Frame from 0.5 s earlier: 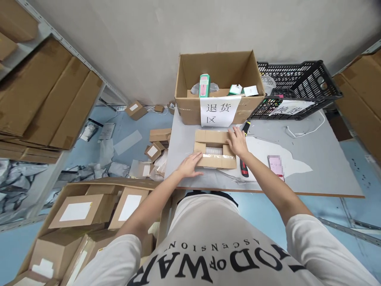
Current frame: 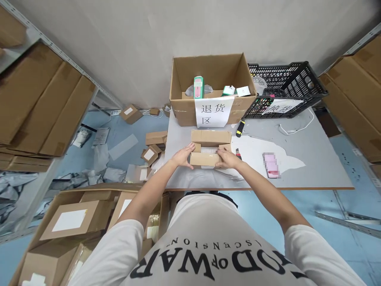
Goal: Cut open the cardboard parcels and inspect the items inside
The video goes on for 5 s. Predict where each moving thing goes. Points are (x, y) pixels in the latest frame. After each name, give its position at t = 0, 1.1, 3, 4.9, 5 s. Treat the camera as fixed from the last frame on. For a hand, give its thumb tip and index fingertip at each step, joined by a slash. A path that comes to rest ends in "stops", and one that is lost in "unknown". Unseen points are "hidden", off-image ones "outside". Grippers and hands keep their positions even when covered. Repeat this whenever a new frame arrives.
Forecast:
small cardboard box with opened flaps: (210, 151) (209, 156) (207, 154) (206, 172) (199, 156)
white foam wrapping sleeve: (209, 149) (209, 149) (209, 149) (215, 145) (218, 140)
right hand: (216, 166)/(216, 156) (220, 179)/(216, 170) (227, 155)/(234, 142) (228, 136)/(227, 136) (234, 134)/(232, 132)

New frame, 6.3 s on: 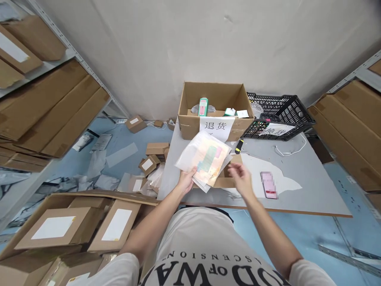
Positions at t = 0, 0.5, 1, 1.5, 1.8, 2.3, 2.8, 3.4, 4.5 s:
white foam wrapping sleeve: (204, 160) (205, 159) (177, 148) (175, 157) (174, 162) (171, 174) stops
yellow book with green cover panel: (208, 161) (212, 161) (225, 165) (228, 165) (229, 165) (223, 164) (212, 165) (214, 168) (212, 161)
left hand: (198, 167)/(196, 163) (200, 168)/(200, 165) (172, 157)/(171, 156) unknown
right hand: (234, 165)/(233, 161) (217, 173)/(217, 165) (234, 177)/(231, 170) (235, 177)/(232, 170) (235, 178)/(233, 169) (233, 172)/(229, 166) (218, 186)/(217, 167) (226, 178)/(222, 170) (212, 191)/(211, 173)

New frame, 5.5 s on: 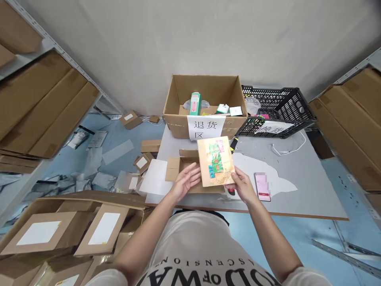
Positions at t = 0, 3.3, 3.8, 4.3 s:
left hand: (192, 172)/(196, 164) (82, 209)/(88, 205) outside/(57, 273) unknown
right hand: (232, 173)/(228, 164) (117, 180)/(119, 171) (88, 217)/(94, 208) (97, 226)/(105, 207)

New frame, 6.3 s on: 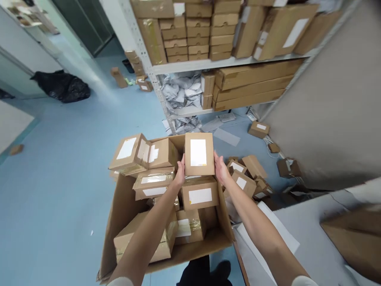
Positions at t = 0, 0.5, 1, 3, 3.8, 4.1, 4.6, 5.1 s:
taped cardboard parcel with white label: (199, 154) (322, 239) outside outside outside outside outside outside
right hand: (222, 156)/(213, 150) outside/(356, 263) outside outside outside outside outside outside

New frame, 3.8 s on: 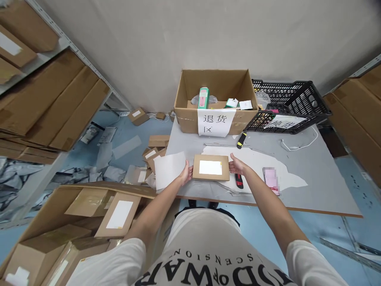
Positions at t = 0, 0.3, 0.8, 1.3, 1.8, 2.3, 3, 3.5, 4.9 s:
left hand: (186, 161)/(199, 165) (192, 167)/(194, 165) (198, 179)/(196, 169) (196, 161)/(196, 163) (198, 162)/(197, 168) (193, 162)/(195, 165) (195, 171)/(194, 164) (199, 167)/(198, 167) (199, 180)/(195, 170)
right hand: (231, 155)/(225, 164) (233, 164)/(231, 163) (224, 181)/(227, 170) (226, 166)/(226, 166) (224, 164)/(227, 170) (230, 164)/(227, 166) (227, 175)/(225, 167) (227, 164)/(228, 170) (225, 183)/(227, 170)

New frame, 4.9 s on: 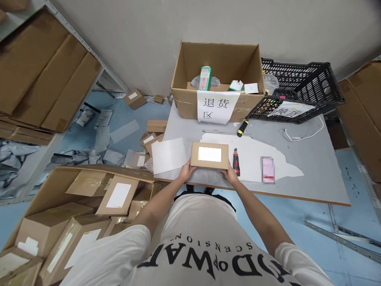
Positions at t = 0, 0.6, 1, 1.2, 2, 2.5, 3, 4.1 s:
red and black utility knife: (236, 162) (236, 162) (236, 162) (236, 162) (241, 165) (238, 161) (248, 152) (166, 171)
left hand: (196, 167)/(193, 157) (196, 146)/(193, 150) (196, 151)/(191, 159) (197, 152)/(192, 159) (204, 173)/(202, 160) (205, 175)/(206, 163) (204, 175)/(206, 162) (202, 176)/(206, 162)
right hand: (223, 171)/(225, 158) (231, 151)/(229, 151) (225, 156)/(225, 159) (224, 156)/(224, 159) (235, 169)/(239, 164) (233, 167)/(237, 162) (248, 157)/(250, 151) (211, 157)/(201, 152)

